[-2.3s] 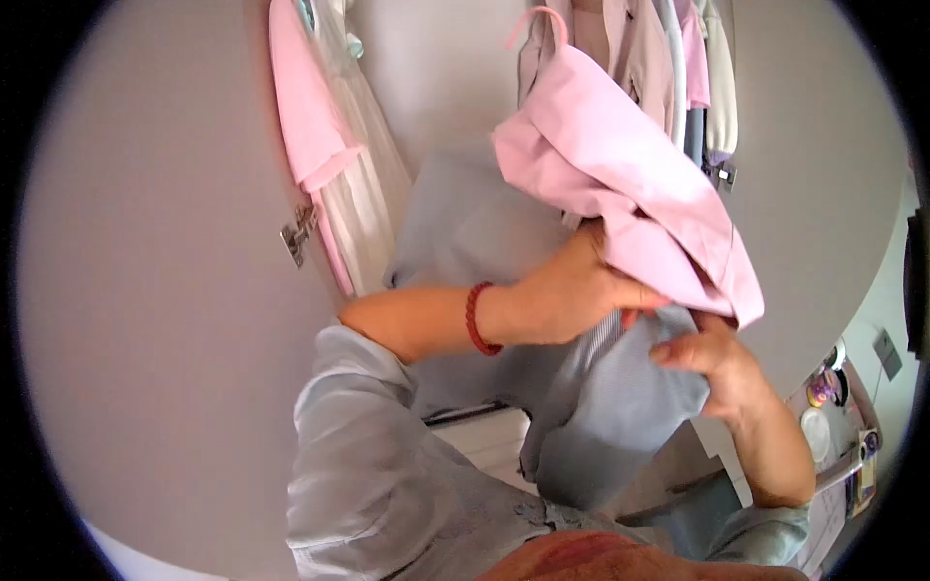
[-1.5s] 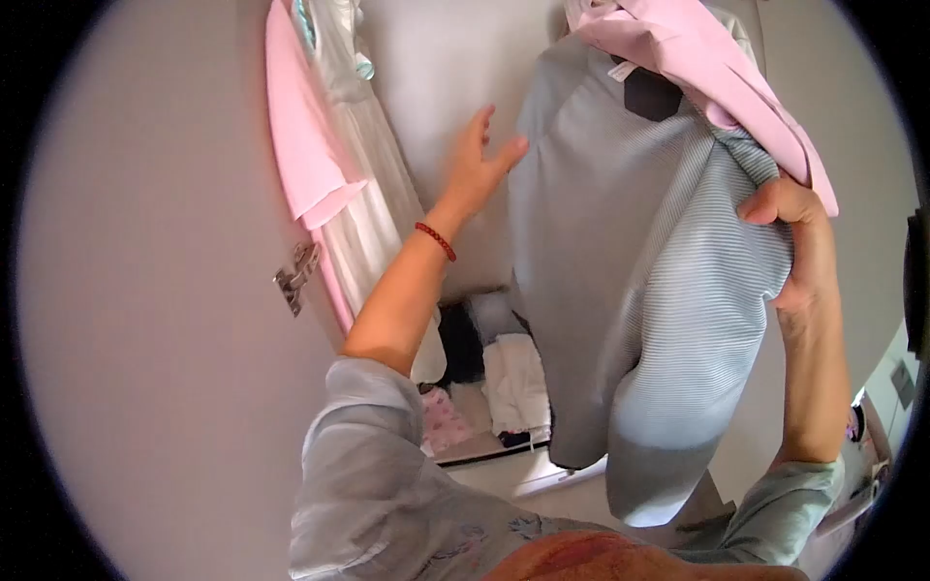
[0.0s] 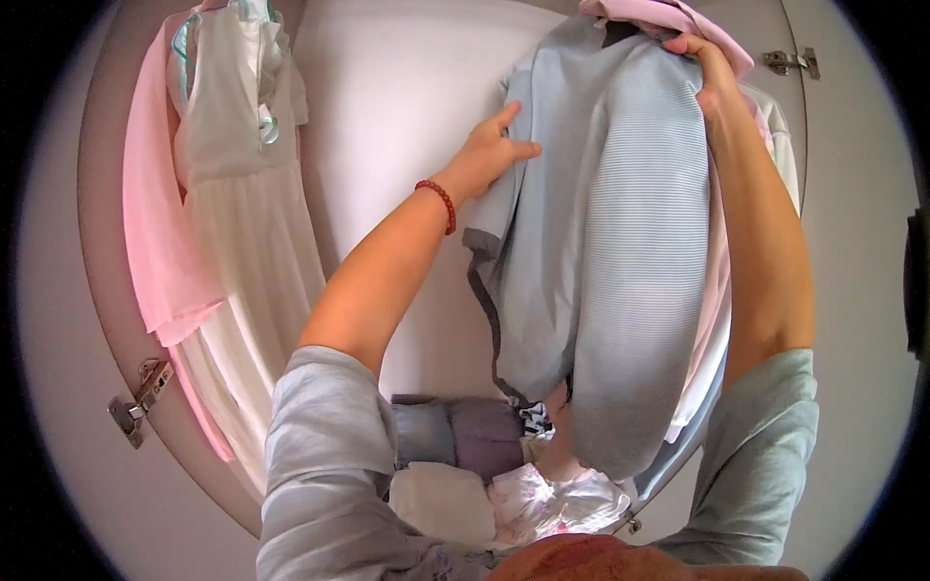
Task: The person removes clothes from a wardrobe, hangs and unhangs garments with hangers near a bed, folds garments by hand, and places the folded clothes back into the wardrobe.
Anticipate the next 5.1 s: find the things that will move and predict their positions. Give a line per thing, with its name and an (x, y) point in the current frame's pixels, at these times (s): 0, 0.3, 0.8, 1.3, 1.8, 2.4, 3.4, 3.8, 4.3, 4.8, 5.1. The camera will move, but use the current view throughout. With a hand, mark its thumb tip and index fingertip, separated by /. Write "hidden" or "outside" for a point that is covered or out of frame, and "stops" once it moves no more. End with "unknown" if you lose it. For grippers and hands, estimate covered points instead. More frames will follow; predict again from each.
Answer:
grey-blue striped jacket with pink hood on hanger: (610, 232) (600, 211) (604, 279) (612, 323) (596, 287) (626, 264) (633, 382) (633, 382) (633, 382) hidden hidden
left hand: (540, 146)/(520, 106) (535, 128)/(514, 90) (506, 236)/(495, 186) (467, 269)/(461, 259) (466, 291)/(468, 297) (503, 303)/(503, 310) (542, 482)/(551, 462) (540, 552)/(552, 551) outside unknown
right hand: (668, 38)/(661, 32) (650, 23)/(637, 13) (671, 48)/(648, 38) (636, 319)/(644, 279) (681, 357)/(702, 316) (743, 394)/(766, 349) (638, 546)/(644, 534) outside outside unknown

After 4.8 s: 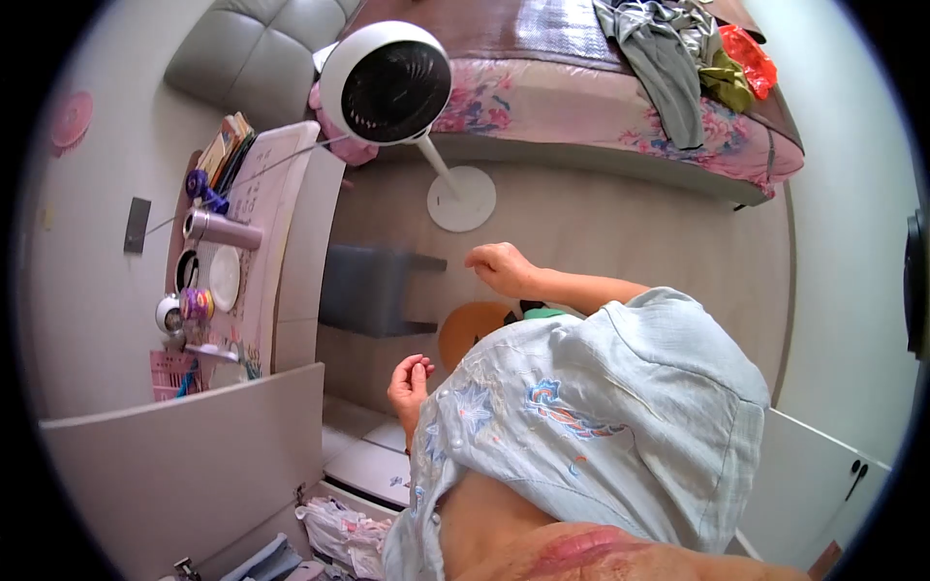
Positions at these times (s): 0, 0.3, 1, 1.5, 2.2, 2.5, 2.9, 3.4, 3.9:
pink wire hanger: hidden hidden (631, 6) (631, 6) outside outside outside outside outside
grey jacket with black lining on purple hanger: (657, 61) (657, 61) (657, 61) (657, 61) (657, 61) (657, 61) (657, 61) (657, 61) (636, 43)
left hand: (418, 360)/(420, 352) (434, 322)/(439, 316) (566, 139)/(570, 138) (601, 78)/(605, 80) (559, 46)/(561, 48) (574, 53)/(575, 55) outside (568, 6)/(551, 8) (599, 17)/(593, 17)
right hand: (478, 263)/(469, 261) (521, 253)/(510, 250) (631, 133)/(623, 130) (658, 77)/(653, 75) (645, 6)/(647, 4) (642, 12)/(644, 12) outside (629, 10)/(641, 1) (643, 4)/(642, 5)

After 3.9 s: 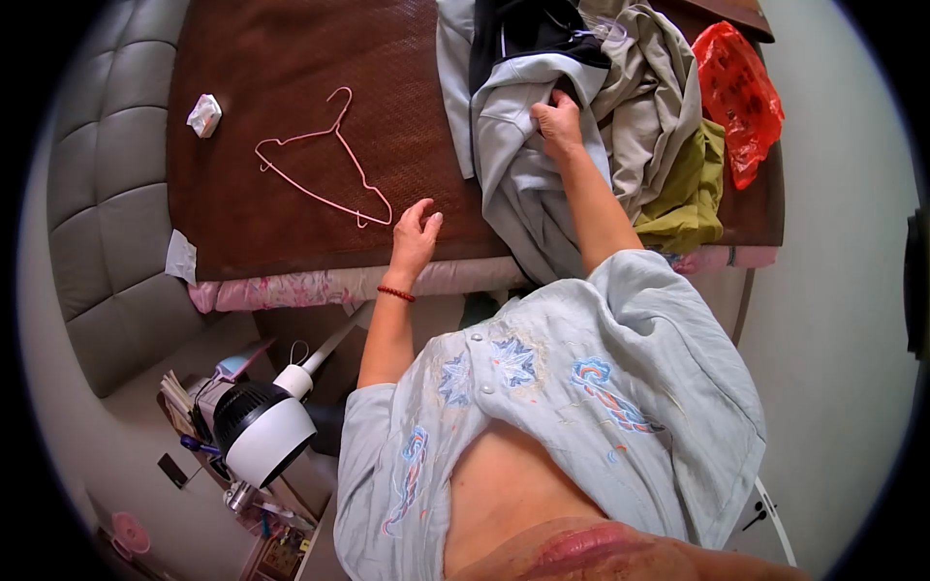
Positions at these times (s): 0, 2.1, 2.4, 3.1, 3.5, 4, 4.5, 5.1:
grey jacket with black lining on purple hanger: (530, 123) hidden hidden (403, 562) (413, 569) (399, 579) outside outside

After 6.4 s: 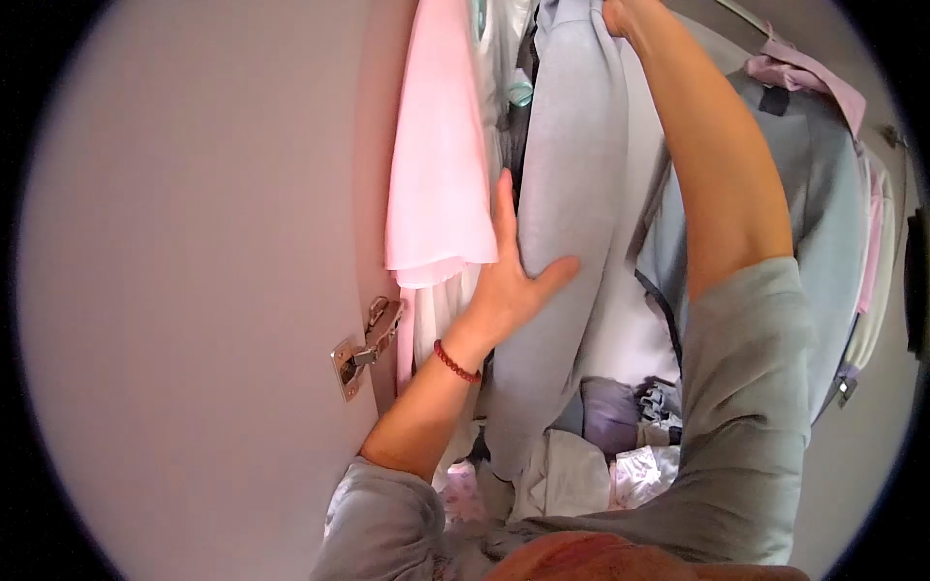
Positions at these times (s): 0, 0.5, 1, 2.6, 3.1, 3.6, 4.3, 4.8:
grey jacket with black lining on purple hanger: (559, 218) hidden hidden (542, 218) (500, 299) (458, 375) (453, 330) (453, 330)
small pink patterned garment: (462, 491) (462, 491) (462, 491) (462, 491) (462, 491) (462, 491) (474, 477) (483, 484)

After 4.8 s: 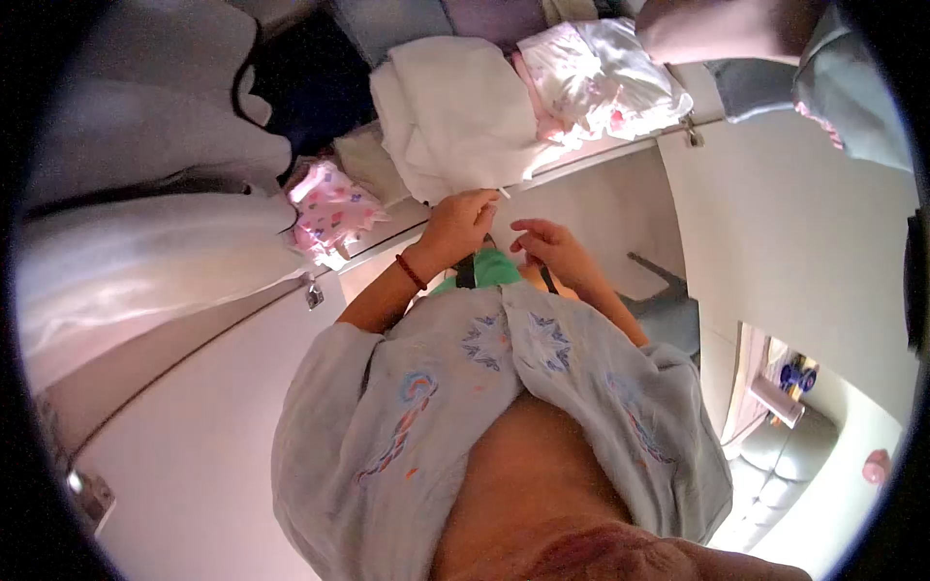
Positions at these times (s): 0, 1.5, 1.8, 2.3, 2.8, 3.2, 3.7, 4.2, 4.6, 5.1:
beige trousers on purple hanger: hidden (493, 560) (493, 560) (493, 560) (493, 560) (493, 560) (494, 570) (496, 571) (495, 566) outside
left hand: (493, 205)/(493, 193) (593, 446)/(594, 441) (568, 490)/(568, 486) (555, 545)/(555, 542) (557, 558)/(556, 556) (563, 548)/(562, 545) (557, 540)/(557, 537) (553, 549)/(554, 545) (549, 556)/(551, 552) (559, 566)/(561, 564)
right hand: (523, 237)/(513, 227) (597, 470)/(598, 458) (576, 511)/(577, 500) (549, 555)/(552, 550) (523, 571)/(522, 573) (530, 574)/(531, 576) (529, 572)/(526, 575) (527, 574)/(526, 576) outside outside

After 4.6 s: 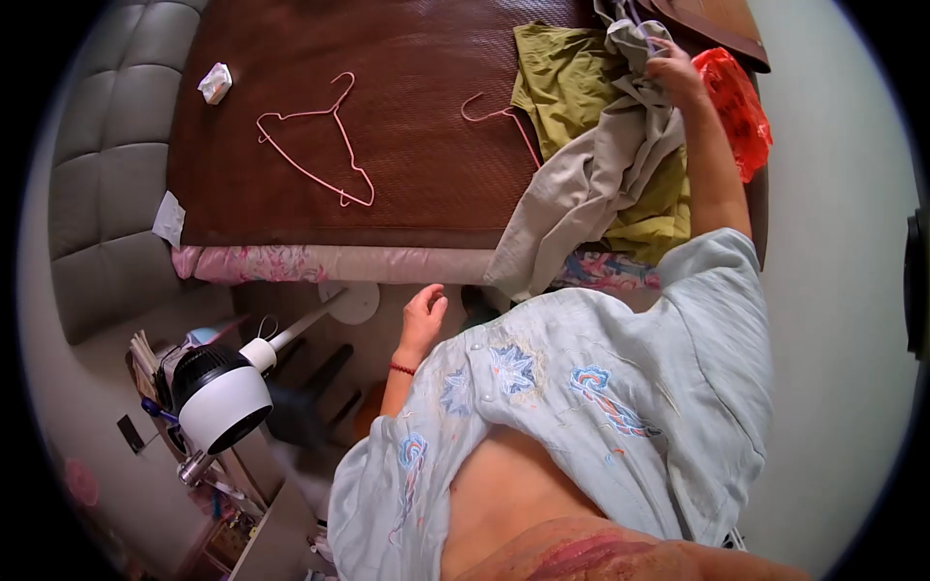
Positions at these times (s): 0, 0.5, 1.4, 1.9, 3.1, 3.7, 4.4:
beige trousers on purple hanger: (610, 153) (708, 127) (317, 564) (340, 440) (294, 473) (320, 521) (354, 502)
left hand: (444, 295)/(440, 283) (421, 299)/(418, 278) (192, 399)/(180, 347) (298, 330)/(324, 282) (349, 532)/(340, 524) outside/(311, 580) (333, 537)/(324, 539)

